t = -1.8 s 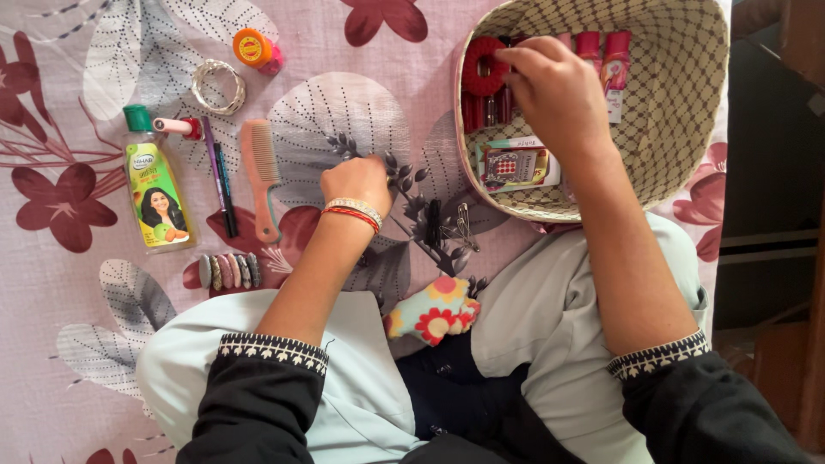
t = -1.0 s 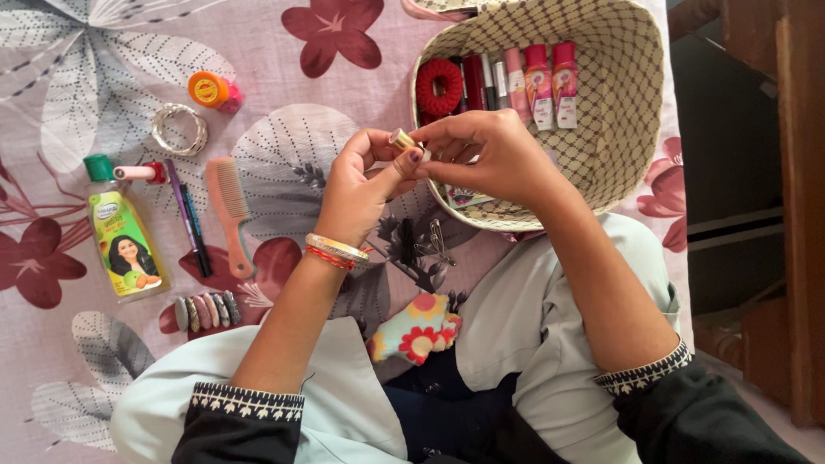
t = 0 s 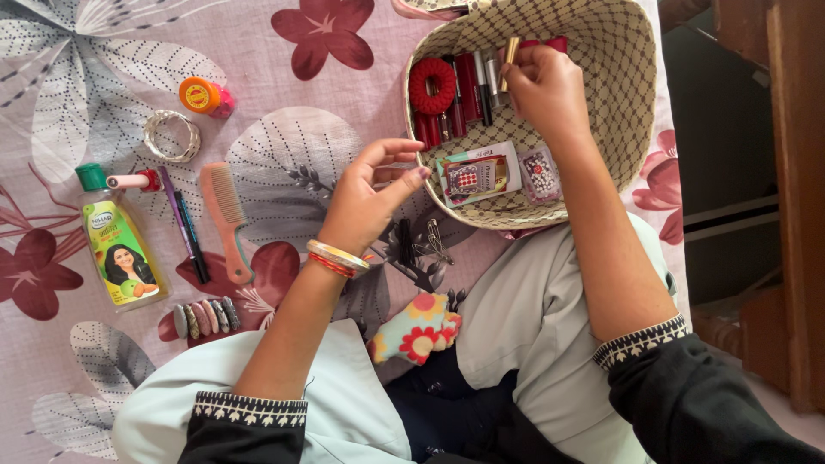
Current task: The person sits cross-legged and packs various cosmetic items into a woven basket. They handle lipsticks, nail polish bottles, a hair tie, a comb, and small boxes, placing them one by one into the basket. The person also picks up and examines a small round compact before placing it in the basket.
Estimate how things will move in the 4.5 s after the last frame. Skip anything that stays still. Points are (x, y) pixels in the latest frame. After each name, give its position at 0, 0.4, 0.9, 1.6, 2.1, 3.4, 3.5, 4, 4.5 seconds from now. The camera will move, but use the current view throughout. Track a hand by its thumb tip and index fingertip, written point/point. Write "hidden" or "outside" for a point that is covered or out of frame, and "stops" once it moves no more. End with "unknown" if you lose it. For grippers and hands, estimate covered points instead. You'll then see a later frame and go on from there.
woven-pattern vanity basket: (531, 111) (531, 111) (531, 111) (531, 111) (531, 111) (390, 129) (388, 129) (389, 148) (389, 148)
gold lipstick: (508, 63) (511, 62) (513, 54) (505, 66) (378, 91) stops
floral fabric pouch: (415, 330) (415, 330) (415, 330) (415, 330) (415, 330) (415, 330) (415, 330) (415, 330) (403, 352)
pink tube with red cap: hidden hidden hidden hidden (544, 69) (414, 96) stops
left hand: (423, 175)/(419, 150) (435, 188)/(427, 160) (433, 189)/(424, 161) (434, 187)/(425, 161) (434, 183)/(426, 159) (298, 197)/(271, 177) (296, 199)/(273, 181) (320, 284)/(300, 273) (352, 313)/(320, 300)
right hand: (507, 67)/(506, 64) (510, 65)/(513, 59) (513, 57)/(521, 50) (512, 78)/(514, 61) (554, 61)/(554, 46) (498, 67)/(500, 65) (494, 68)/(493, 63) (411, 278)/(384, 268) (415, 347)/(387, 343)

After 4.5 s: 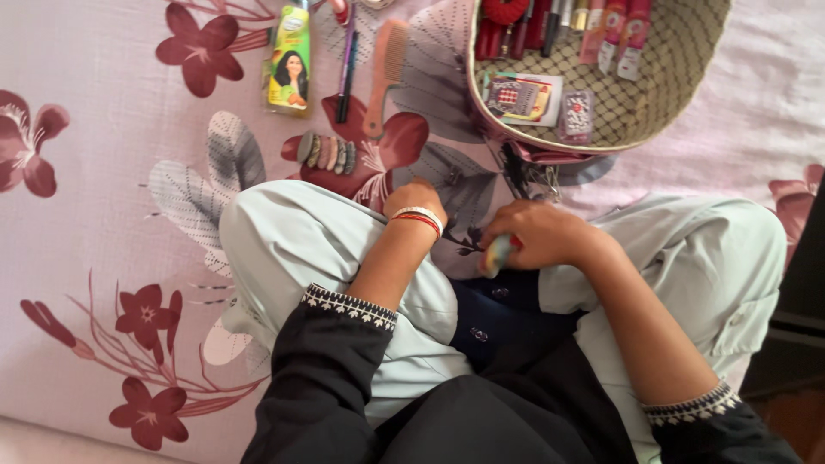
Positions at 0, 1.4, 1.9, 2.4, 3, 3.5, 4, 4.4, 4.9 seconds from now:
floral fabric pouch: (500, 253) (554, 224) stops
grey oval hair clip: (351, 159) (392, 148) (420, 158) (631, 44) (639, 115) (635, 122) (630, 130) hidden hidden
small clear box of beads: (577, 115) (577, 115) (577, 115) (577, 115) (577, 115) (577, 115) (577, 115) (577, 115) (605, 107)
left hand: (445, 214)/(419, 192) (387, 153)/(373, 149) (369, 137)/(348, 130) (524, 47)/(519, 27) (515, 78)/(518, 55) stops
right hand: (510, 255)/(482, 243) (394, 159)/(399, 145) (427, 156)/(421, 132) (639, 36)/(636, 20) (654, 101)/(639, 95) (633, 122)/(637, 108) (635, 120)/(639, 101) (609, 92)/(639, 81) (592, 118)/(638, 77)

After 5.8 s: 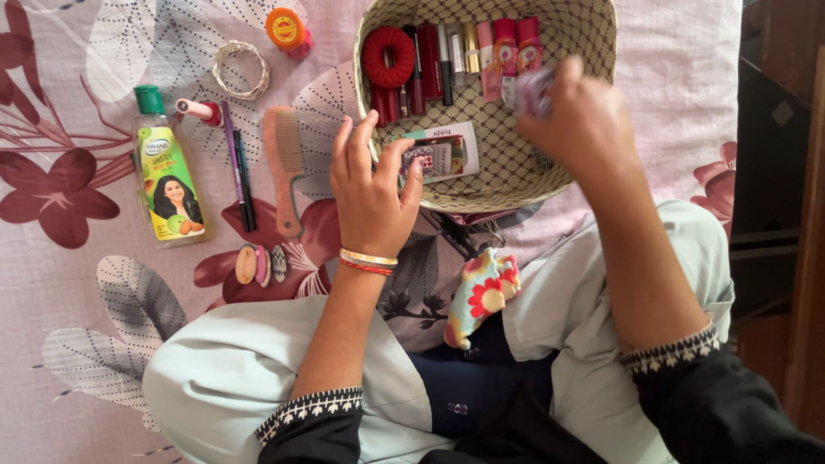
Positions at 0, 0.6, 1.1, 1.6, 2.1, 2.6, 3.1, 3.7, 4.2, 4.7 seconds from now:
small clear box of beads: (536, 93) (543, 68) (541, 69) (510, 33) (469, 37) stops
bindi card packets: (441, 153) (441, 153) (441, 153) (441, 153) (441, 153) (441, 153) (441, 153) (436, 163) (436, 169) (517, 101)
right hand: (527, 123)/(568, 84) (540, 75)/(573, 67) (535, 80)/(575, 39) (505, 66)/(531, 13) (478, 59)/(468, 5) (542, 32)/(552, 15) (492, 103)/(508, 68) (437, 177)/(443, 126) (439, 175)/(434, 136) (519, 113)/(526, 75)

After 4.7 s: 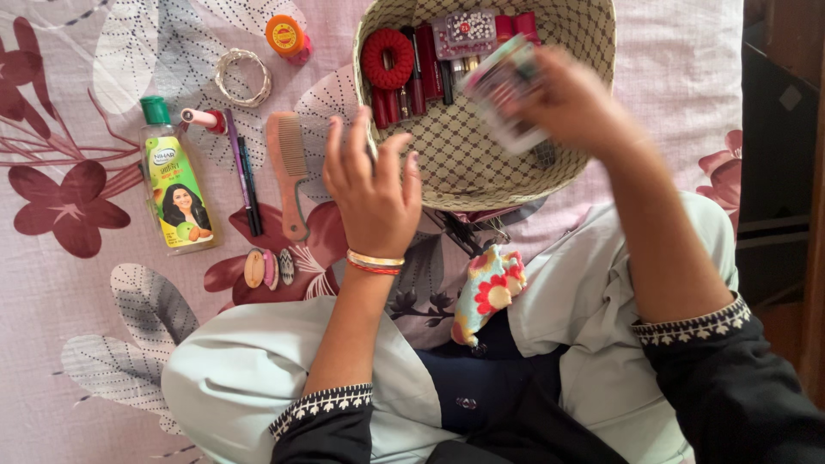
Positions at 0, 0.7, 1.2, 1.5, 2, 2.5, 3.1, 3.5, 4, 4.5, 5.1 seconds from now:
bindi card packets: (508, 94) (611, 55) (634, 49) (571, 27) (529, 57) (527, 52) (527, 65) (527, 75) (526, 90) stops
pink tube with red cap: (505, 31) (507, 52) (522, 61) (512, 94) (488, 94) (490, 94) (544, 49) (522, 51) (516, 44) (525, 44) (523, 48)
pink tube with red cap: (526, 28) (539, 47) (558, 60) (559, 98) (535, 94) (537, 96) (590, 53) (569, 54) (568, 44) (558, 40) (555, 41)
left hand: (413, 156)/(403, 134) (529, 104)/(532, 91) (544, 115)/(548, 103) (527, 163)/(542, 139) (511, 154)/(528, 129) (514, 157)/(531, 133) (566, 111)/(583, 88) (538, 107)/(553, 98) (512, 74)/(501, 65) (504, 66)/(510, 53) (508, 68)/(501, 42)
right hand: (511, 106)/(517, 68) (599, 58)/(615, 14) (616, 51)/(628, 17) (561, 62)/(563, 28) (537, 81)/(532, 41) (527, 90)/(523, 41) (605, 39)/(601, 25) (592, 55)/(589, 40) (559, 94)/(556, 82) (531, 117)/(546, 71) (546, 108)/(544, 67)

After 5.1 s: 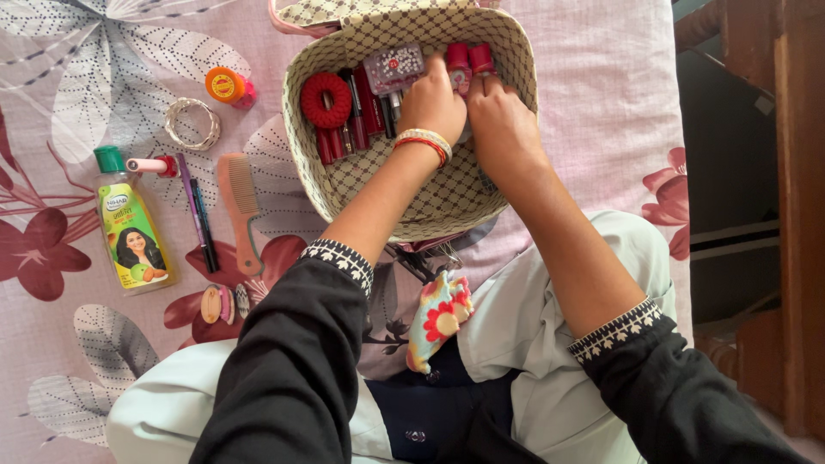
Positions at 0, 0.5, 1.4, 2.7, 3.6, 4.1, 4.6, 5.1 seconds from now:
pink tube with red cap: (459, 72) (457, 70) (442, 91) stops
pink tube with red cap: (482, 66) (482, 64) (478, 82) (444, 107) stops
left hand: (448, 91)/(440, 67) (455, 96)/(435, 55) (427, 159)/(428, 137) (212, 296)/(203, 286) (228, 304)/(214, 288) stops
right hand: (487, 129)/(479, 89) (487, 124)/(477, 87) (489, 106)/(479, 99) (396, 163)/(400, 139) (424, 152)/(437, 125) (421, 156)/(439, 124) (422, 155)/(444, 128) (423, 159)/(446, 133)

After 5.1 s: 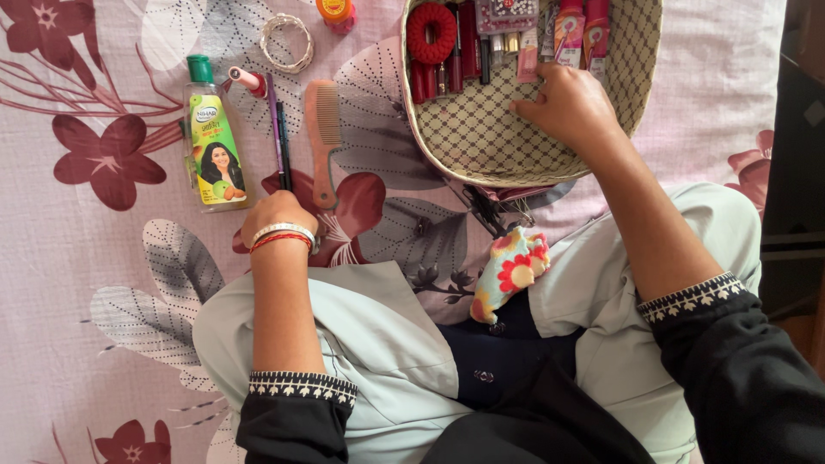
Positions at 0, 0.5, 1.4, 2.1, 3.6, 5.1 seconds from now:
grey oval hair clip: (567, 135) (567, 135) hidden hidden hidden (435, 154)
patterned oval hair clip: hidden hidden (489, 110) (543, 135) (415, 153) (415, 153)
left hand: (300, 227)/(290, 214) (298, 219)/(289, 211) (447, 169)/(447, 157) (434, 150)/(429, 144) (329, 164)/(315, 171) (299, 225)/(276, 225)
right hand: (515, 110)/(540, 87) (549, 78)/(553, 54) (505, 119)/(496, 101) (544, 125)/(539, 132) (561, 123)/(567, 126) (441, 149)/(435, 135)

